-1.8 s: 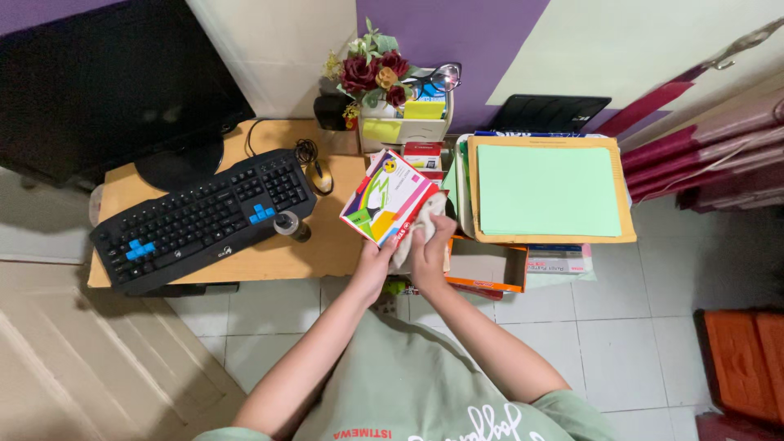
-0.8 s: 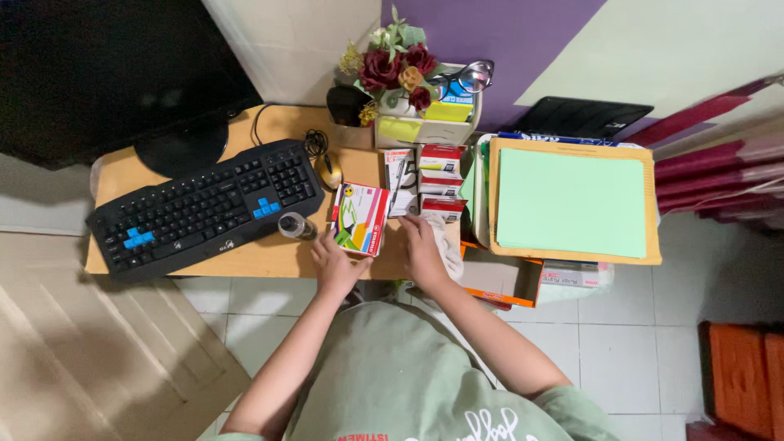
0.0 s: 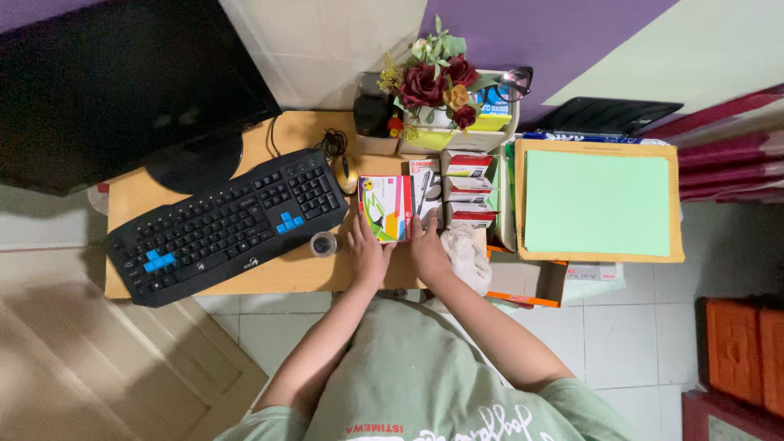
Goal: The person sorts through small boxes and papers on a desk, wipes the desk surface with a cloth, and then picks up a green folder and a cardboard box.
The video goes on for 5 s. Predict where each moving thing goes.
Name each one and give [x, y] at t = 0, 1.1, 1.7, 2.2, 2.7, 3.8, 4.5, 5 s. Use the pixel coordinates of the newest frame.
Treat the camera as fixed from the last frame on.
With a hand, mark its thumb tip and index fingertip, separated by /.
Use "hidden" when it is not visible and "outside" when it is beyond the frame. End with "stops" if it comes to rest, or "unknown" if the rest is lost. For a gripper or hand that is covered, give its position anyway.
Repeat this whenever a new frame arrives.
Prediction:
colorful Stabilo highlighter box: [385, 208] [414, 191] stops
white cleaning cloth: [467, 257] [469, 260] [630, 328] [610, 321] [639, 338] [540, 297] [489, 279] [497, 271]
grey and blue paper fastener box: [594, 271] [594, 271] [594, 271] [621, 267] [661, 283] [566, 248] [458, 257] [478, 292]
white pen box marked 15: [425, 192] [454, 190] stops
left hand: [394, 244]/[359, 212] [434, 265]/[445, 235] [591, 313]/[611, 299] [615, 269]/[617, 251] [662, 309]/[666, 263] [577, 254]/[560, 217] [460, 259]/[452, 240] [475, 286]/[476, 274]
right hand: [421, 250]/[418, 215] [478, 280]/[487, 258] [681, 342]/[663, 322] [651, 305]/[641, 304] [693, 334]/[682, 327] [577, 294]/[580, 285] [487, 307]/[500, 291] [506, 308]/[503, 291]

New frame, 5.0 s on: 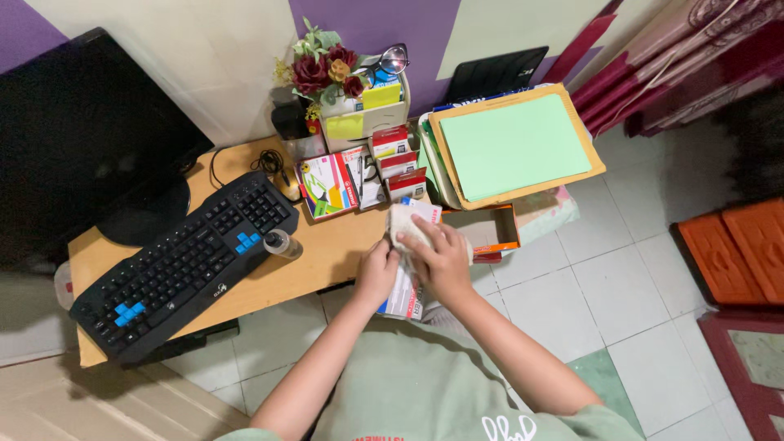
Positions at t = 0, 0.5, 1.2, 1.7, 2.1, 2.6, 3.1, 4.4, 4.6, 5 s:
white cleaning cloth: [410, 229] [400, 250] [401, 262] [456, 295] [454, 299] [480, 325] [479, 269] [377, 303] [334, 331] [360, 330]
grey and blue paper fastener box: [409, 260] [393, 247] [406, 262] [436, 292] [425, 294] [440, 315] [401, 310] [350, 286] [338, 269] [329, 268]
left hand: [396, 250]/[397, 240] [376, 242]/[377, 229] [386, 264]/[379, 244] [421, 294]/[409, 272] [410, 307]/[394, 284] [435, 299]/[387, 278] [367, 287]/[354, 278] [322, 313]/[297, 310] [311, 303]/[293, 301] [326, 279]/[319, 276]
right hand: [413, 253]/[400, 234] [405, 284]/[391, 264] [411, 294]/[396, 273] [464, 305]/[458, 283] [452, 325]/[473, 282] [473, 339]/[464, 314] [479, 272]/[485, 254] [397, 274]/[404, 257] [333, 306]/[346, 283] [337, 301]/[339, 282]

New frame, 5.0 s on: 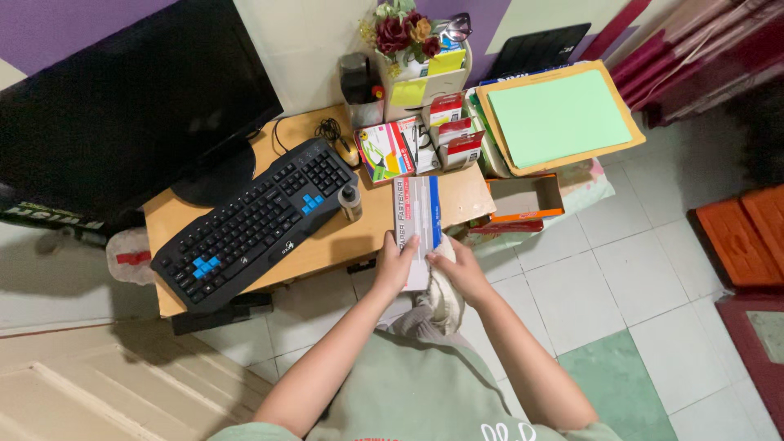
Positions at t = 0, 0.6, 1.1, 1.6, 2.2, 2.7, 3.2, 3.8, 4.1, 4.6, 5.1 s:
white cleaning cloth: [443, 288] [462, 230] [470, 185] [493, 197] [504, 184] [481, 186] [476, 168] stops
grey and blue paper fastener box: [416, 229] [425, 167] [422, 149] [419, 141] [437, 131] [427, 141] [406, 136] [407, 135] [421, 134] [459, 127] [467, 124]
bunch of red and white ink cartridge boxes: [453, 131] [453, 131] [453, 131] [453, 131] [453, 131] [453, 131] [453, 131] [453, 133] [461, 141] [528, 121] [519, 129]
left hand: [415, 239]/[405, 237] [417, 181]/[411, 187] [417, 166]/[401, 170] [412, 153]/[396, 144] [437, 145]/[411, 127] [429, 175]/[420, 175] [403, 174]/[400, 181] [407, 173]/[399, 177] [415, 171]/[406, 172] [451, 162]/[448, 158] [476, 185]/[449, 148]
right hand: [430, 257]/[428, 241] [452, 204]/[449, 198] [456, 173]/[463, 175] [492, 178]/[495, 181] [496, 171]/[506, 165] [476, 184]/[495, 172] [482, 147]/[485, 104] [473, 135]/[459, 109] [478, 117]/[476, 119] [551, 97]/[547, 91] [543, 107]/[535, 102]

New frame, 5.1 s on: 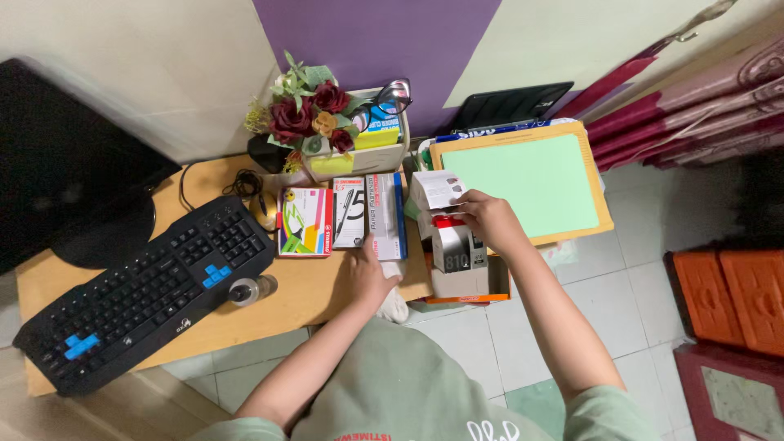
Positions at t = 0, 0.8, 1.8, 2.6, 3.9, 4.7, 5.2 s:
colorful Stabilo highlighter box: [304, 222] [304, 222] [304, 222] [304, 222] [274, 215] [303, 224] [319, 218]
white cleaning cloth: [393, 306] [316, 286] [327, 296] stops
grey and blue paper fastener box: [386, 217] [394, 255] stops
bunch of red and white ink cartridge boxes: [448, 222] [390, 213] [395, 211] stops
white pen box marked 15: [349, 212] [349, 212] [349, 212] [349, 204] [330, 219] [326, 221] [345, 211]
left hand: [398, 277]/[369, 236] [356, 277]/[364, 264] [379, 255]/[365, 223] [356, 244]/[362, 224] [256, 246]/[226, 229] [309, 246]/[299, 236] [317, 234]/[321, 221]
right hand: [465, 218]/[457, 211] [392, 208]/[389, 197] [404, 251]/[420, 201] [405, 259]/[409, 216] [331, 266]/[332, 232] [326, 259]/[332, 236] [339, 255]/[345, 225]

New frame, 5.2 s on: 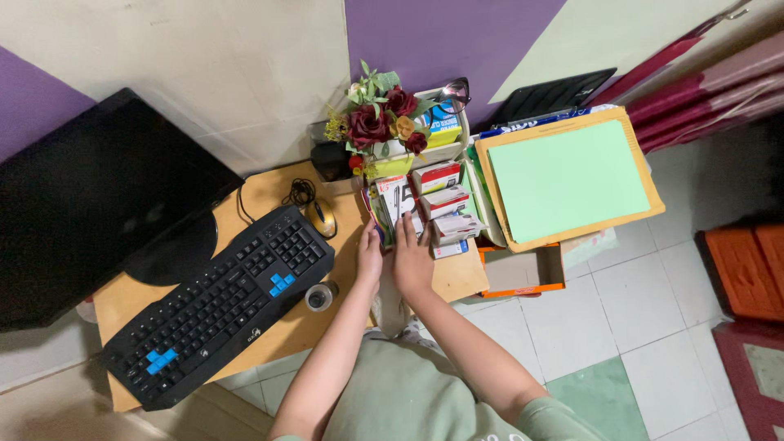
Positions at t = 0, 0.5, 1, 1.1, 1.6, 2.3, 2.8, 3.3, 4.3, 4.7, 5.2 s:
white cleaning cloth: [390, 300] [389, 278] [388, 280] [419, 280] [473, 268] [370, 277] [382, 281] [444, 283] [413, 274] [421, 270] [428, 254]
left hand: [373, 230]/[374, 218] [371, 288]/[367, 272] [344, 314]/[310, 310] [350, 310]/[318, 307] [418, 254]/[372, 224] [340, 363]/[324, 336] [329, 366]/[325, 334] [325, 373]/[335, 337] [345, 364]/[354, 327] [440, 333]/[436, 304] [458, 290]/[465, 258]
right hand: [398, 249]/[403, 218] [382, 315]/[391, 280] [389, 314]/[380, 292] [421, 312]/[414, 292] [478, 295]/[472, 280] [373, 310]/[360, 292] [383, 321]/[372, 302] [425, 311]/[428, 294] [411, 311]/[405, 291] [456, 302]/[469, 282] [571, 270]/[568, 263]

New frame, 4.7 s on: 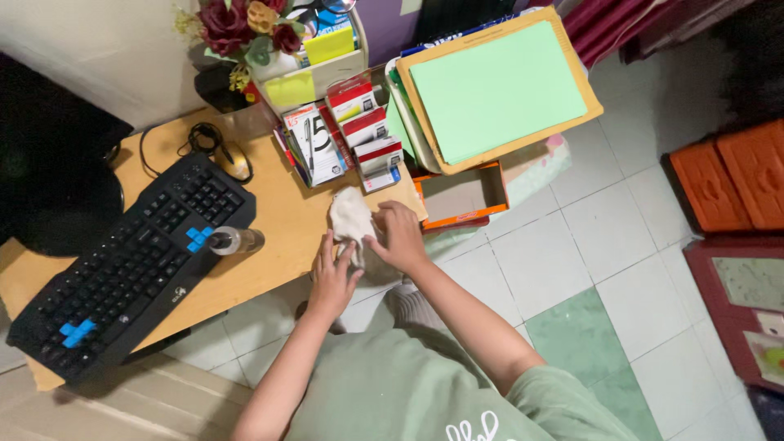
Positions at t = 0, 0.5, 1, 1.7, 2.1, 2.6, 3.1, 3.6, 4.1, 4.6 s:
white cleaning cloth: [350, 218] [359, 201] [338, 217] stops
open orange cardboard box with red base: [462, 196] [458, 195] [459, 200] [499, 218] [511, 231] [400, 299] [186, 361] [58, 293] [57, 270] [71, 273]
left hand: [361, 273]/[352, 243] [377, 227]/[378, 192] [448, 267]/[445, 254] [476, 237]/[452, 220] [488, 267]/[446, 242] [370, 359]/[332, 327] outside/[113, 417] [1, 382]/outside outside outside
right hand: [372, 238]/[382, 215] [501, 199]/[500, 193] [506, 195]/[501, 193] [544, 211]/[534, 208] [567, 218]/[542, 205] [451, 285]/[433, 247] [257, 351]/[240, 316] [109, 312]/[114, 274] [100, 280]/[109, 241] [110, 281]/[123, 229]

